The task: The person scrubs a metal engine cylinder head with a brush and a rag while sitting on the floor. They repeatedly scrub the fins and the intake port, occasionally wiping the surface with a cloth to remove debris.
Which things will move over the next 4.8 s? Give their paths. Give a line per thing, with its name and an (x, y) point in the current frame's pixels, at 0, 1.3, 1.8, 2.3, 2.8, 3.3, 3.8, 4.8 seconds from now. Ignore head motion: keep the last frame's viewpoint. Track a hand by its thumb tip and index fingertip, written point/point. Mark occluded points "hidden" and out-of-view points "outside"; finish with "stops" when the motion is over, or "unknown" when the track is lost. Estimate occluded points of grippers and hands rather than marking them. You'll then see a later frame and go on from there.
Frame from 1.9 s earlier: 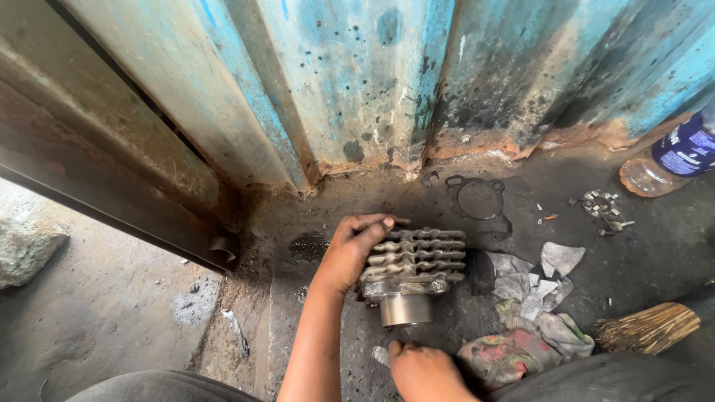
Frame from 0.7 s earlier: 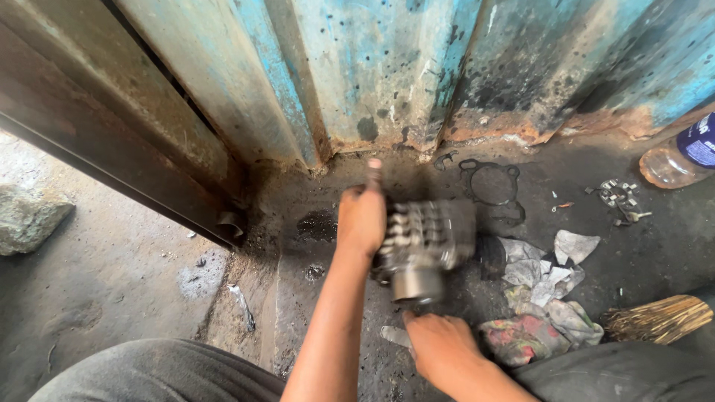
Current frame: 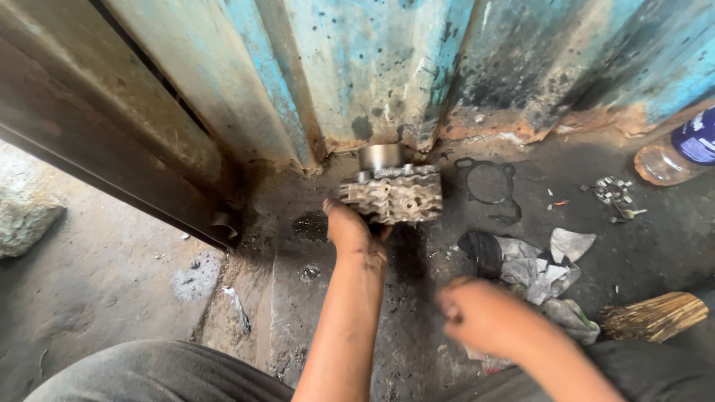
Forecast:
finned metal engine cylinder: (393, 192) (398, 206) (415, 233) (437, 209) (430, 215) (431, 218) (433, 242) (418, 234)
flat metal scraper blade: hidden (475, 220) (493, 246) (506, 223) (490, 242) (480, 247) (493, 210) (467, 283)
left hand: (327, 196)/(359, 188) (329, 195)/(342, 203) (339, 212)/(376, 202) (376, 205)/(373, 231) (418, 179)/(389, 151) (414, 190)/(384, 146) (394, 200)/(373, 211) (372, 174)/(351, 196)
right hand: (449, 330)/(449, 318) (474, 234)/(477, 224) (493, 227)/(482, 222) (512, 212)/(499, 215) (495, 216)/(477, 225) (477, 218)/(465, 221) (487, 208)/(472, 216) (476, 250)/(463, 255)

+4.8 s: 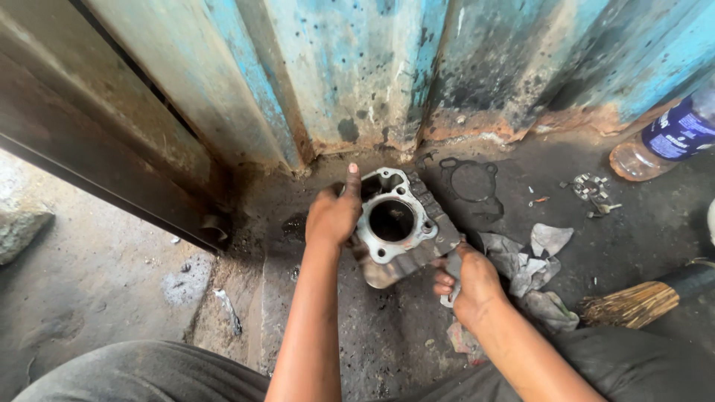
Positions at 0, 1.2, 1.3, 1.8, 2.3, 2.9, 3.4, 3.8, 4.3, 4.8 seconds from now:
finned metal engine cylinder: (402, 227) (438, 240) (435, 240) (434, 235) (442, 225) (446, 228) stops
flat metal scraper blade: (451, 274) (512, 208) (509, 215) (499, 239) (506, 248) (516, 261) (508, 262) (501, 264) (500, 261) (507, 260)
left hand: (355, 168)/(336, 191) (401, 176)/(402, 189) (388, 176)/(403, 187) (377, 172)/(409, 182) (433, 207)/(392, 191) (437, 207)/(397, 193) (442, 214)/(394, 189) (442, 218)/(400, 196) stops
right hand: (459, 242)/(447, 246) (517, 185)/(495, 194) (514, 183)/(494, 199) (487, 236)/(479, 248) (495, 215)/(493, 225) (509, 268)/(517, 249) (498, 271)/(503, 254) (492, 268)/(498, 259) (502, 265)/(513, 260) (498, 265)/(509, 254)

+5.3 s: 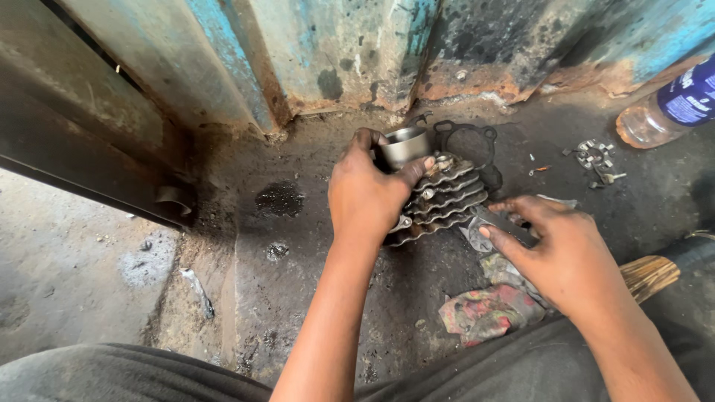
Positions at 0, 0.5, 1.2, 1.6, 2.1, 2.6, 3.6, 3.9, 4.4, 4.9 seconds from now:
flat metal scraper blade: (505, 226) (503, 211) (514, 219) (481, 233) (473, 235) (485, 227) (443, 255) (449, 251) (460, 243) (430, 254)
left hand: (426, 166)/(384, 154) (424, 156)/(381, 142) (422, 158)/(381, 148) (429, 170)/(386, 156) (432, 175)/(386, 156) (430, 173)/(389, 156) (430, 174)/(389, 157) (428, 169)/(388, 152) (428, 170)/(383, 157) (370, 145)/(377, 143)
right hand: (487, 234)/(502, 209) (486, 213)/(494, 211) (510, 227)/(519, 214) (492, 244)/(495, 233) (490, 242)/(491, 232) (468, 237)/(496, 235) (437, 252)/(461, 245) (429, 257)/(450, 241) (438, 250)/(466, 234) (422, 265)/(440, 254)

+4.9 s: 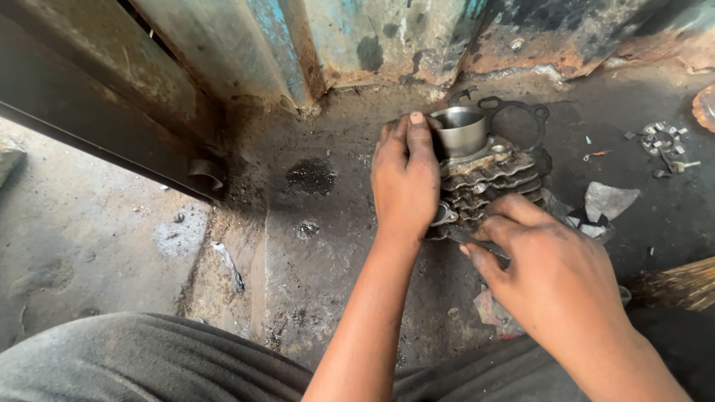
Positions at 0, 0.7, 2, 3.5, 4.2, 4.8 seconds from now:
flat metal scraper blade: (475, 242) (467, 239) (536, 219) hidden (568, 272) (556, 189)
left hand: (417, 119)/(421, 118) (416, 113)/(418, 117) (405, 101)/(429, 122) (406, 105)/(424, 119) (417, 110)/(437, 126) (413, 111)/(436, 127)
right hand: (466, 254)/(485, 243) (458, 245)/(477, 235) (549, 223)/(516, 215) (621, 222)/(632, 221) (589, 290)/(578, 269) (549, 199)/(550, 178)

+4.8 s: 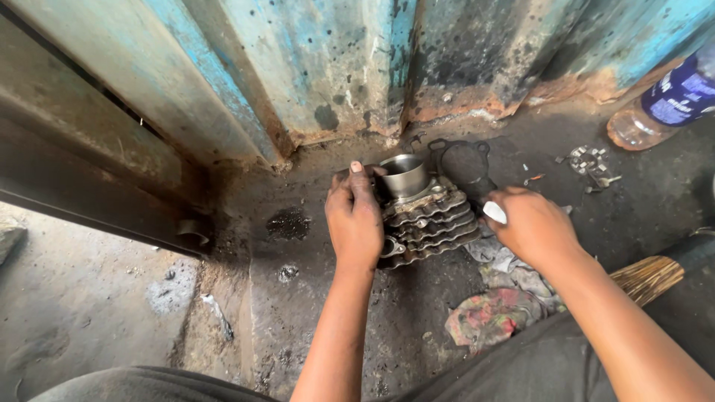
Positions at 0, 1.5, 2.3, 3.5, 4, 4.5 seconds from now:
flat metal scraper blade: (495, 212) (598, 182) (471, 273) (504, 241) (456, 236) hidden
grey rag with black edge: (494, 252) (513, 238) outside stops
left hand: (356, 166)/(381, 176) (356, 165)/(379, 172) (350, 161)/(377, 170) (345, 158)/(378, 172) (344, 160)/(374, 171) (335, 163)/(375, 171)
right hand: (490, 222)/(489, 204) (562, 194)/(599, 156) (452, 301)/(453, 282) (518, 265)/(515, 216) (469, 247)/(471, 240) (453, 253)/(449, 245)

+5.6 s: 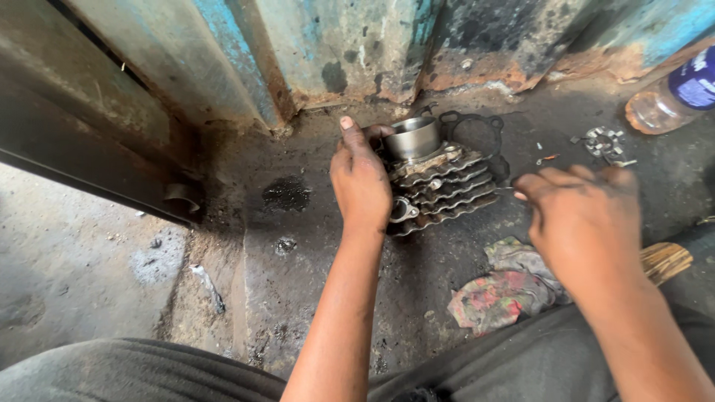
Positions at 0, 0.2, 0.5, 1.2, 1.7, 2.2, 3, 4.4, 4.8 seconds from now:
flat metal scraper blade: (506, 188) (501, 193) (484, 198) (471, 202) (477, 194) hidden hidden (493, 195) (488, 205)
left hand: (342, 119)/(389, 139) (343, 117)/(390, 138) (337, 114)/(386, 135) (335, 114)/(386, 131) (331, 113)/(384, 131) (340, 110)/(389, 130) (342, 111)/(382, 129) (447, 157)/(407, 107) (418, 141)/(396, 117)
right hand: (541, 202)/(525, 188) (534, 211)/(516, 191) (508, 215)/(496, 197) (494, 218)/(487, 201) (507, 210)/(498, 201) (486, 217)/(477, 212) (495, 197)/(495, 187) (488, 206)/(500, 192) (513, 223)/(502, 197)

